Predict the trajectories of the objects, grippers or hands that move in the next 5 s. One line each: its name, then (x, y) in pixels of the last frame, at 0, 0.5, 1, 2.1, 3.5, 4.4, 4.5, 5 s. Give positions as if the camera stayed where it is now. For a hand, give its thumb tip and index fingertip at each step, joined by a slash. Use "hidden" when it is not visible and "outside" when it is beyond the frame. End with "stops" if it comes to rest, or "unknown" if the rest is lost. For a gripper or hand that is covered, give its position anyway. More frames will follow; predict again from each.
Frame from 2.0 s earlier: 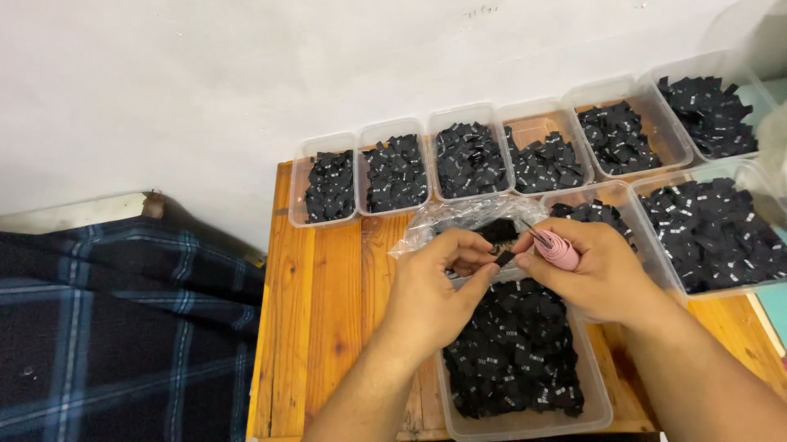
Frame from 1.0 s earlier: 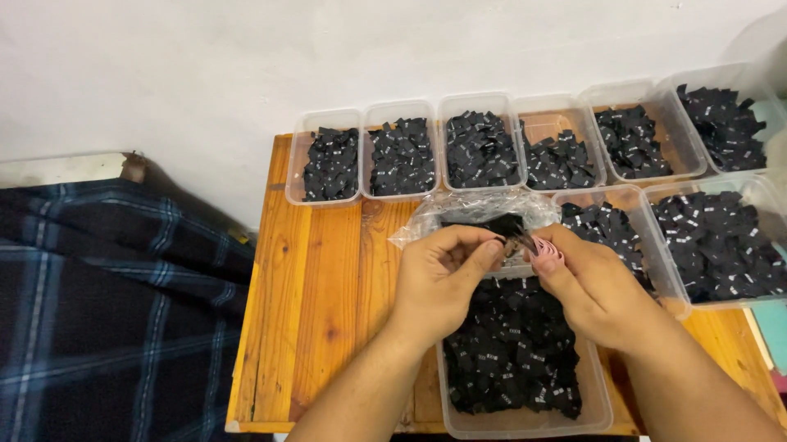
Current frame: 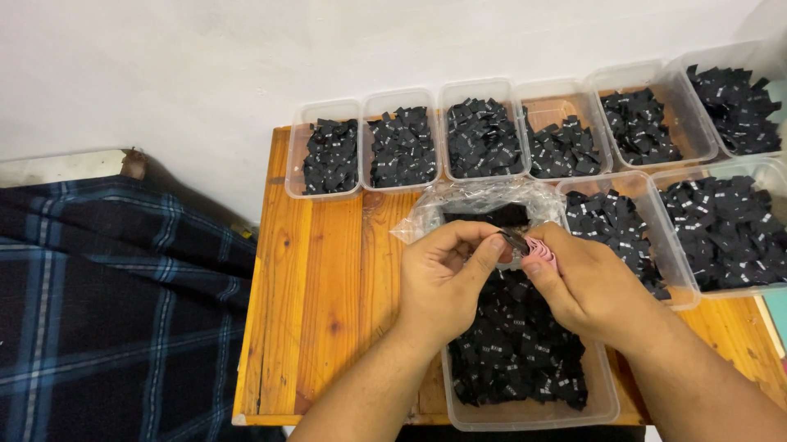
right hand: (529, 260)/(524, 254) (530, 260)/(527, 259) (533, 258)/(531, 255) (528, 263)/(525, 263) (530, 259)/(525, 262) (530, 256)/(530, 266) (528, 255)/(529, 265) (544, 247)/(540, 260)

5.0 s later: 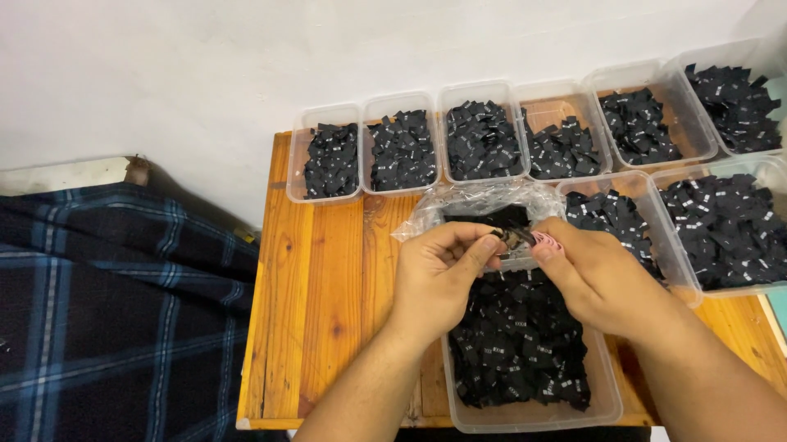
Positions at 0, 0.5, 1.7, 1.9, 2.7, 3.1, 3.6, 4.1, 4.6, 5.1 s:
pink-handled thread snips: (544, 242) (535, 248) (538, 248) (537, 248) (557, 225) (567, 221) stops
small black fabric label: (497, 235) (492, 230) (494, 231) (495, 233) (479, 226) (482, 227) (429, 196) (385, 177) (388, 174) hidden
left hand: (494, 241)/(498, 236) (489, 239)/(491, 233) (491, 240)/(494, 235) (493, 241)/(496, 236) (480, 236)/(480, 218) (464, 240)/(489, 209) (432, 208)/(421, 181) (385, 181)/(380, 179) (389, 180)/(384, 171) (404, 179)/(388, 162)
right hand: (539, 246)/(537, 259) (527, 254)/(534, 266) (527, 252)/(542, 270) (527, 253)/(540, 269) (552, 232)/(541, 208) (568, 227)/(548, 207) stops

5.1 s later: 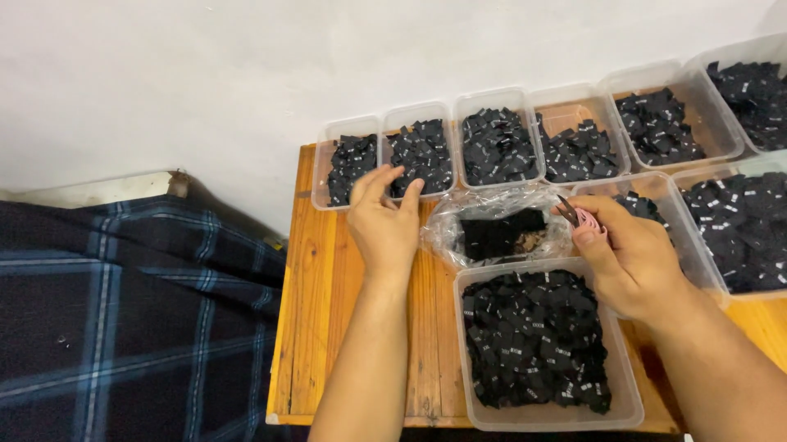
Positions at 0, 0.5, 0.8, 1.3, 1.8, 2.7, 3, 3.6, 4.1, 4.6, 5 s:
pink-handled thread snips: (583, 220) (586, 222) (584, 223) (583, 229) (573, 249) (576, 256) (580, 257) (589, 242) (573, 245) (556, 257) (554, 258)
small black fabric label: hidden hidden (485, 306) (499, 271) (515, 255) (527, 260) (533, 263) (532, 249) (528, 245) (515, 241) (516, 241)
left hand: (418, 184)/(403, 168) (472, 299)/(490, 297) (485, 307)/(493, 313) (488, 276)/(495, 274) (508, 258)/(511, 252) (521, 266)/(506, 237) (532, 278)/(520, 247) (529, 261)/(526, 242) (523, 252)/(526, 242) (508, 244)/(509, 240) (508, 247)/(509, 243)
right hand: (584, 229)/(566, 205) (587, 231)/(568, 206) (584, 234)/(569, 207) (583, 237)/(565, 211) (545, 261)/(548, 231) (540, 266)/(540, 255) (544, 264)/(547, 270) (558, 247)/(565, 261) (561, 256)/(541, 231) (547, 263)/(533, 256) (544, 266)/(530, 248)

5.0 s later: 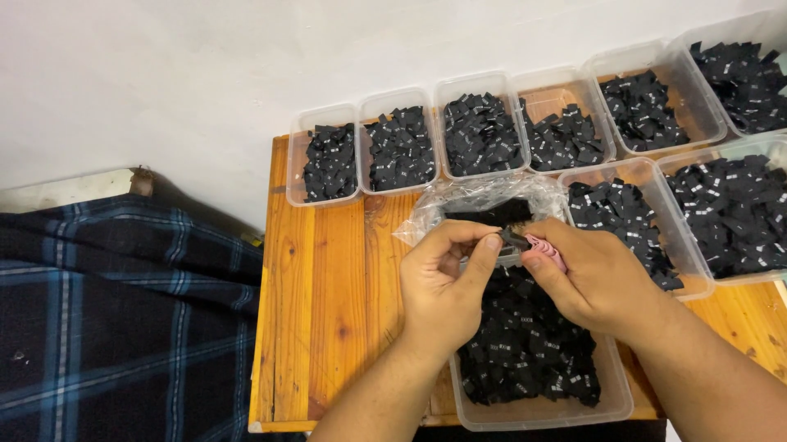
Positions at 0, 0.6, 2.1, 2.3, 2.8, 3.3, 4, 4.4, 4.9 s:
pink-handled thread snips: (540, 248) (540, 248) (544, 237) (542, 241) (552, 235) stops
small black fabric label: (502, 233) (502, 235) (484, 229) (484, 230) (481, 233) (361, 169) hidden hidden hidden
left hand: (494, 240)/(495, 236) (499, 241)/(500, 239) (483, 239)/(475, 234) (485, 241)/(474, 232) (461, 232)/(473, 226) (365, 175)/(348, 166) (441, 260)/(450, 264) (443, 323)/(443, 317) (477, 262)/(487, 257)
right hand: (530, 257)/(515, 238) (528, 257)/(515, 237) (537, 248)/(526, 233) (533, 250)/(523, 236) (543, 244)/(533, 225) (546, 239)/(539, 218) (547, 233)/(541, 213) (545, 237)/(538, 218) (546, 239)/(538, 222)

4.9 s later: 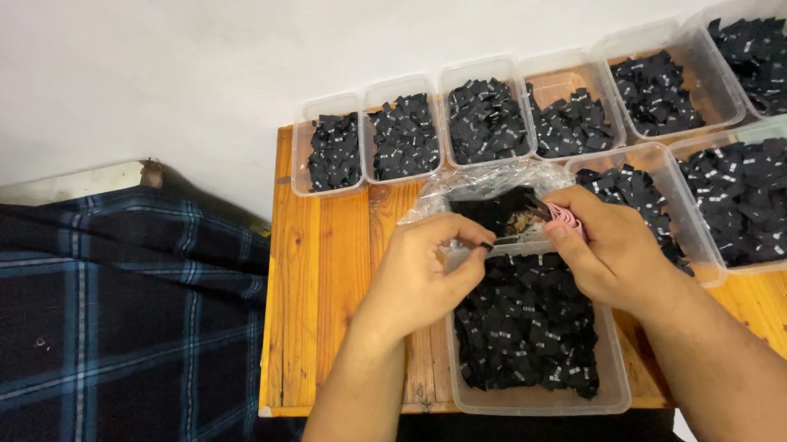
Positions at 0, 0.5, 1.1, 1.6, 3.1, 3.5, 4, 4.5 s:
pink-handled thread snips: (559, 216) (561, 223) (565, 220) (582, 225) (558, 238) (549, 243) (547, 249) (546, 250)
small black fabric label: (486, 246) (493, 222) (492, 215) (501, 220) (499, 227) (501, 233) (502, 234) (506, 238)
left hand: (482, 250)/(492, 245) (489, 232)/(488, 221) (490, 228)/(490, 217) (495, 231)/(496, 218) (492, 233)/(495, 224) (492, 240)/(494, 230) (494, 240)/(497, 233) (499, 245)/(501, 237)
right hand: (554, 226)/(546, 209) (534, 246)/(547, 215) (544, 248)/(556, 222) (545, 233)/(549, 223) (556, 246)/(529, 248) (539, 253)/(542, 256) (536, 258)/(536, 258) (535, 261)/(535, 259)

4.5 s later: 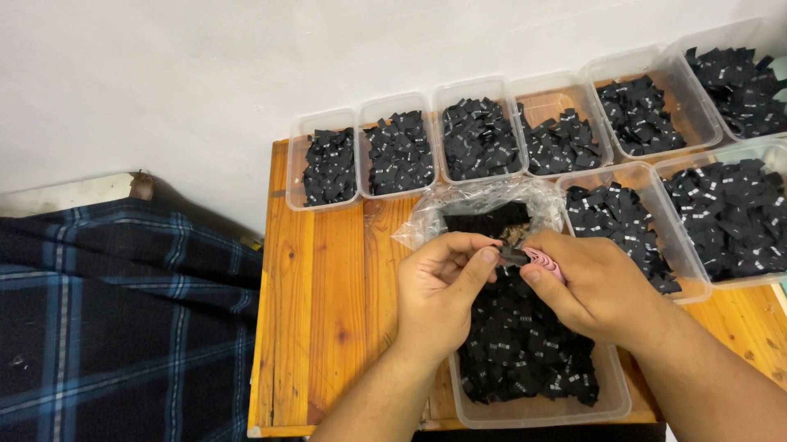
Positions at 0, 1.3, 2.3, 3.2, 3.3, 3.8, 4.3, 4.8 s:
pink-handled thread snips: (537, 259) (539, 252) (537, 255) (538, 249) (543, 243) (541, 237) (544, 234) (554, 225)
small black fabric label: (499, 247) (495, 242) (500, 246) (497, 240) (495, 238) (478, 242) (461, 247) (470, 226)
left hand: (493, 253)/(495, 245) (491, 248)/(493, 241) (495, 253)/(498, 246) (492, 248)/(494, 239) (490, 248)/(491, 235) (494, 269)/(535, 227) (468, 243)/(470, 194) (462, 234)/(465, 208)
right hand: (527, 269)/(527, 267) (531, 260)/(536, 264) (527, 264)/(529, 262) (528, 253)/(543, 268) (532, 249)/(538, 254) (532, 235)/(546, 245) (526, 240)/(557, 248) (537, 232)/(564, 241)

